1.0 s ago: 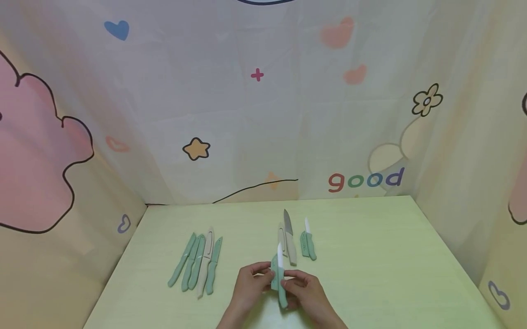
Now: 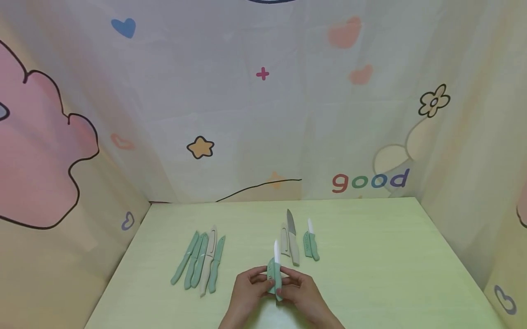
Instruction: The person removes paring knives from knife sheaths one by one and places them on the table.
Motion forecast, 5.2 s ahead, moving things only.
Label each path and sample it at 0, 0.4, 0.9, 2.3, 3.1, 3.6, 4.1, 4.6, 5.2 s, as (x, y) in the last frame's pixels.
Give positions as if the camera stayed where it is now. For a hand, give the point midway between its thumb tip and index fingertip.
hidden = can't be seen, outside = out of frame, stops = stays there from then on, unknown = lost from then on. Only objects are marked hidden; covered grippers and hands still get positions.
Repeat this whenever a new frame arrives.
green paring knife with white blade: (278, 270) (277, 267) (274, 263) (270, 251) (270, 249) stops
green knife sheath: (271, 275) (270, 274) (267, 268) (264, 255) stops
left hand: (274, 266) (273, 264) (270, 260) (264, 252) (263, 251) (265, 249) (265, 248) (260, 249) (247, 255)
right hand: (278, 270) (277, 267) (275, 265) (273, 257) (273, 256) (273, 252) (274, 251) (268, 255) (254, 261)

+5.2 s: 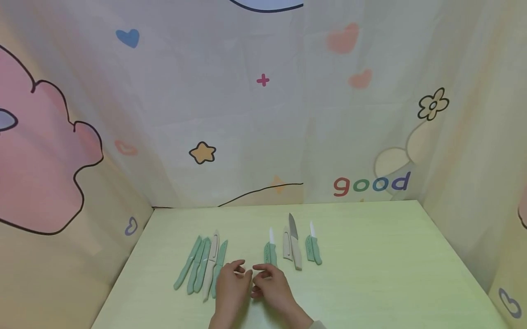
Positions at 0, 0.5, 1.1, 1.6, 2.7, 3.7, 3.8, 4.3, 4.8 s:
green paring knife with white blade: (217, 269) (217, 269) (221, 269) (221, 270) (228, 271) (248, 270) (248, 270) (257, 271) (270, 272)
green knife sheath: (221, 253) (221, 253) (221, 253) (222, 254) (227, 252) (246, 250) (247, 250) (257, 251) (269, 251)
left hand: (250, 259) (229, 264) (226, 265) (228, 268) (229, 268) (250, 269) (252, 269) (260, 270) (271, 271)
right hand: (256, 265) (244, 269) (232, 275) (232, 279) (239, 274) (251, 269) (252, 269) (260, 270) (271, 270)

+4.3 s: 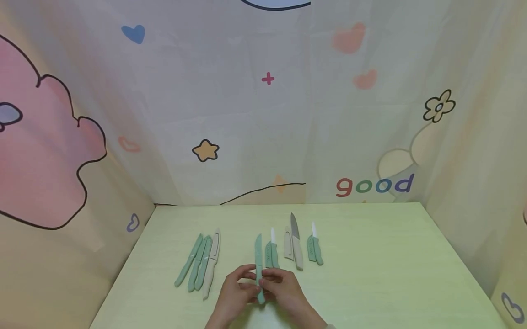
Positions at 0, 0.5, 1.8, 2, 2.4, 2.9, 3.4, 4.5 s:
green paring knife with white blade: (259, 271) (271, 272) (284, 276) (284, 276) (284, 278) (283, 281) (282, 282) (282, 287)
green knife sheath: (259, 250) (271, 251) (283, 255) (283, 254) (283, 256) (281, 258) stops
left hand: (261, 269) (272, 271) (284, 275) (284, 273) (279, 258) (281, 250) stops
right hand: (261, 269) (272, 270) (283, 274) (284, 274) (285, 277) (284, 279) (284, 280) (283, 285)

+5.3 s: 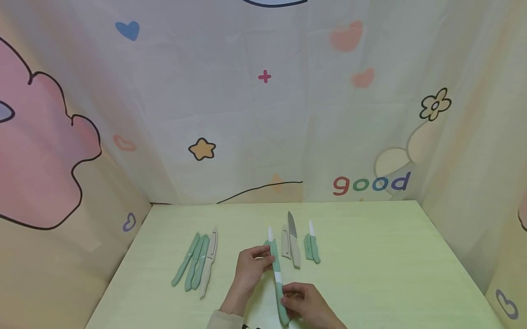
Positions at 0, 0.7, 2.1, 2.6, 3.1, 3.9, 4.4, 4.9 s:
green paring knife with white blade: (279, 290) (279, 296) (282, 279) (282, 275) (282, 272) (273, 263) (263, 260) (254, 257)
green knife sheath: (274, 256) (270, 251) (274, 262) (276, 267) (276, 272) (267, 275) (257, 269) (248, 265)
left hand: (274, 247) (269, 242) (273, 252) (274, 256) (275, 261) (267, 263) (258, 263) (251, 262)
right hand: (280, 288) (281, 293) (283, 276) (283, 272) (284, 269) (274, 261) (265, 265) (258, 265)

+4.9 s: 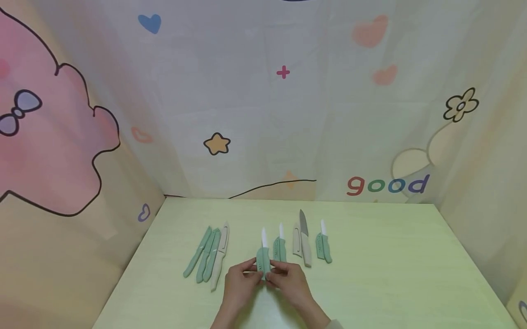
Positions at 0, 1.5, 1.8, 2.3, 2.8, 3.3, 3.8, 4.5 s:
left hand: (262, 258) (258, 255) (258, 253) (257, 251) (256, 251) (243, 253) (226, 255) (228, 259)
right hand: (269, 261) (266, 260) (267, 259) (266, 258) (267, 256) (254, 259) (240, 264) (232, 270)

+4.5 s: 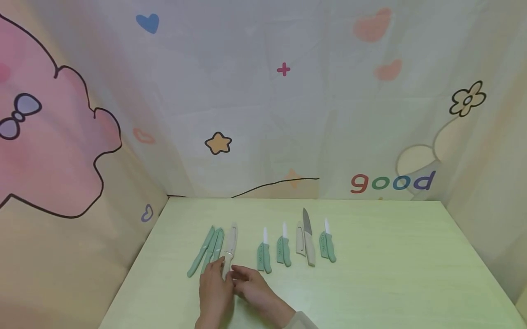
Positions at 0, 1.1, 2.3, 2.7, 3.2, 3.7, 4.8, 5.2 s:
beige knife with beige sheath: (229, 256) (232, 259) (249, 261) (258, 262) (274, 262) (283, 262) (291, 264) (291, 264)
left hand: (231, 258) (234, 259) (251, 260) (261, 261) (274, 261) (283, 262) (291, 264) (291, 263)
right hand: (235, 270) (241, 268) (253, 261) (262, 262) (276, 262) (285, 262) (292, 264) (292, 264)

